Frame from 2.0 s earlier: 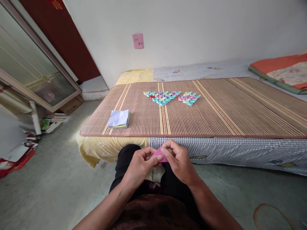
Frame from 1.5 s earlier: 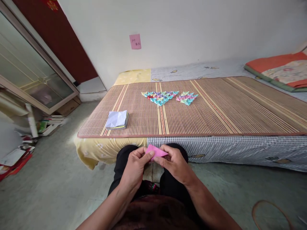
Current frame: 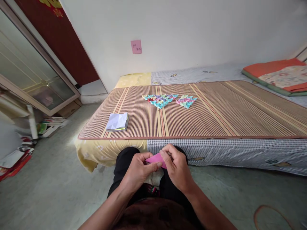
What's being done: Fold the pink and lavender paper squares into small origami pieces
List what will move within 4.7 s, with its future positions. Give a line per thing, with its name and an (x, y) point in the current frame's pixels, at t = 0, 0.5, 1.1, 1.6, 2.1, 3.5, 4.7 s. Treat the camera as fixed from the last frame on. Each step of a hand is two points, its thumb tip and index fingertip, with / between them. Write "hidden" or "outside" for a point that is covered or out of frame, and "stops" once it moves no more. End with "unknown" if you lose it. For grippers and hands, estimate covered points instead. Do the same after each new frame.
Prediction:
pink folded paper: (157, 159) (159, 156) (157, 156) (153, 152) (151, 152) (162, 165) (155, 154)
left hand: (165, 162)/(156, 169) (157, 154)/(160, 165) (161, 155)/(160, 162) (159, 155)/(156, 161) (154, 152)/(150, 159) (167, 168)/(158, 174) (154, 152)/(155, 153)
right hand: (162, 150)/(163, 160) (165, 147)/(165, 155) (165, 148)/(165, 155) (154, 155)/(156, 162) (160, 157)/(162, 166) (158, 154)/(162, 162) (155, 156)/(154, 147)

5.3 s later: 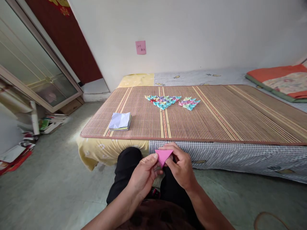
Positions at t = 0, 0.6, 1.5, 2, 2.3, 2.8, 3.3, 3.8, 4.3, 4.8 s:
pink folded paper: (163, 156) (160, 161) (157, 164) (159, 166) (157, 160) (157, 160) (157, 164) (160, 163) (163, 166) (165, 164)
left hand: (160, 155)/(161, 157) (159, 154)/(162, 160) (159, 155)/(158, 151) (162, 157)/(159, 150) (166, 161)/(168, 167) (165, 159)/(168, 164) (170, 163)/(169, 175) (166, 159)/(170, 171) (163, 159)/(162, 172) (158, 156)/(158, 155)
right hand: (165, 155)/(157, 150) (166, 157)/(155, 156) (164, 160)/(158, 158) (163, 156)/(161, 161) (164, 154)/(161, 158) (158, 156)/(155, 159) (160, 155)/(155, 160) (162, 153)/(157, 158) (161, 153)/(162, 161) (164, 151)/(165, 158)

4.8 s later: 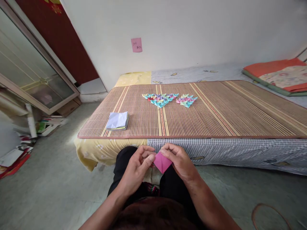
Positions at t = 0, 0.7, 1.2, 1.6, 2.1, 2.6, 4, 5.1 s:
pink folded paper: (162, 162) (157, 153) (156, 154) (155, 155) (156, 156) (157, 158) (159, 162) (163, 167)
left hand: (155, 154)/(155, 153) (153, 159)/(154, 155) (154, 160)/(156, 154) (152, 154)/(155, 156) (156, 154)/(154, 155) (158, 154)/(154, 153) (160, 154)/(156, 161) (163, 158)/(157, 166)
right hand: (160, 149)/(162, 156) (165, 157)/(160, 148) (164, 157)/(160, 153) (162, 155)/(159, 156) (162, 153)/(162, 158) (162, 153)/(164, 158) (162, 153)/(165, 163) (159, 154)/(168, 165)

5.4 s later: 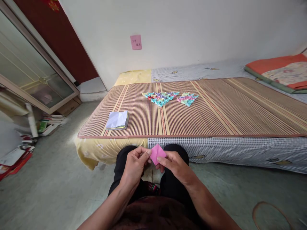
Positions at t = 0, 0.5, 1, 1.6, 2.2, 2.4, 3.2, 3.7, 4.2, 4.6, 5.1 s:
pink folded paper: (158, 154) (158, 151) (162, 154) (158, 150) (160, 150) (158, 153) (154, 148) (154, 150) (153, 153) (154, 155) (158, 154)
left hand: (154, 150)/(151, 159) (152, 148)/(152, 158) (159, 154)/(158, 160) (156, 150)/(155, 156) (155, 150)/(153, 143) (155, 151)/(157, 152) (151, 152)/(153, 152) (151, 152)/(151, 152) (153, 152)/(150, 148) (160, 156)/(153, 149) (159, 153)/(157, 158)
right hand: (157, 156)/(157, 164) (155, 156)/(154, 162) (160, 150)/(163, 158) (161, 146)/(158, 146) (162, 149)/(159, 153) (162, 153)/(155, 151) (161, 152)/(158, 154) (159, 153)/(159, 158) (159, 155)/(158, 150) (159, 151)/(156, 156) (162, 148)/(159, 153)

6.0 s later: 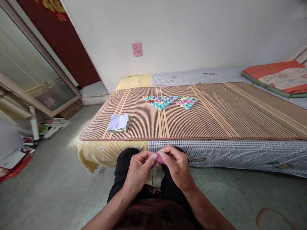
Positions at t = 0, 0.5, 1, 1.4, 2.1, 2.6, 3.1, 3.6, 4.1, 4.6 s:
pink folded paper: (159, 158) (157, 155) (155, 154) (156, 152) (157, 154) (156, 154) (154, 154) (161, 168) (158, 168) (151, 170)
left hand: (159, 154)/(159, 162) (157, 154)/(154, 161) (157, 154)/(153, 162) (157, 154)/(156, 160) (160, 155)/(160, 159) (159, 154)/(156, 161) (159, 155)/(157, 162) (161, 160)/(158, 167) (158, 160)/(155, 168) (150, 161)/(147, 169)
right hand: (161, 152)/(160, 158) (162, 153)/(160, 160) (159, 156)/(160, 166) (162, 155)/(159, 155) (164, 153)/(164, 159) (162, 152)/(161, 155) (159, 154)/(162, 164) (164, 162)/(171, 169) (158, 159)/(164, 168) (152, 164)/(160, 174)

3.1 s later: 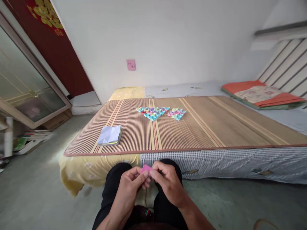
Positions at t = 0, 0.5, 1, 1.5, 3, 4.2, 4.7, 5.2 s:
pink folded paper: (146, 170) (153, 185) (150, 185) (143, 189) (151, 159) (151, 154) (149, 154) (147, 158)
left hand: (151, 171)/(149, 179) (153, 176)/(150, 185) (150, 177)/(147, 186) (141, 178)/(138, 188) (149, 155)/(149, 159) (157, 157)/(157, 157) (148, 154)/(155, 159) (155, 159)/(154, 165)
right hand: (151, 169)/(154, 181) (156, 179)/(163, 186) (150, 176)/(156, 185) (143, 181)/(152, 192) (153, 162)/(155, 168) (157, 153)/(150, 151) (159, 155)/(148, 153) (153, 155)/(149, 154)

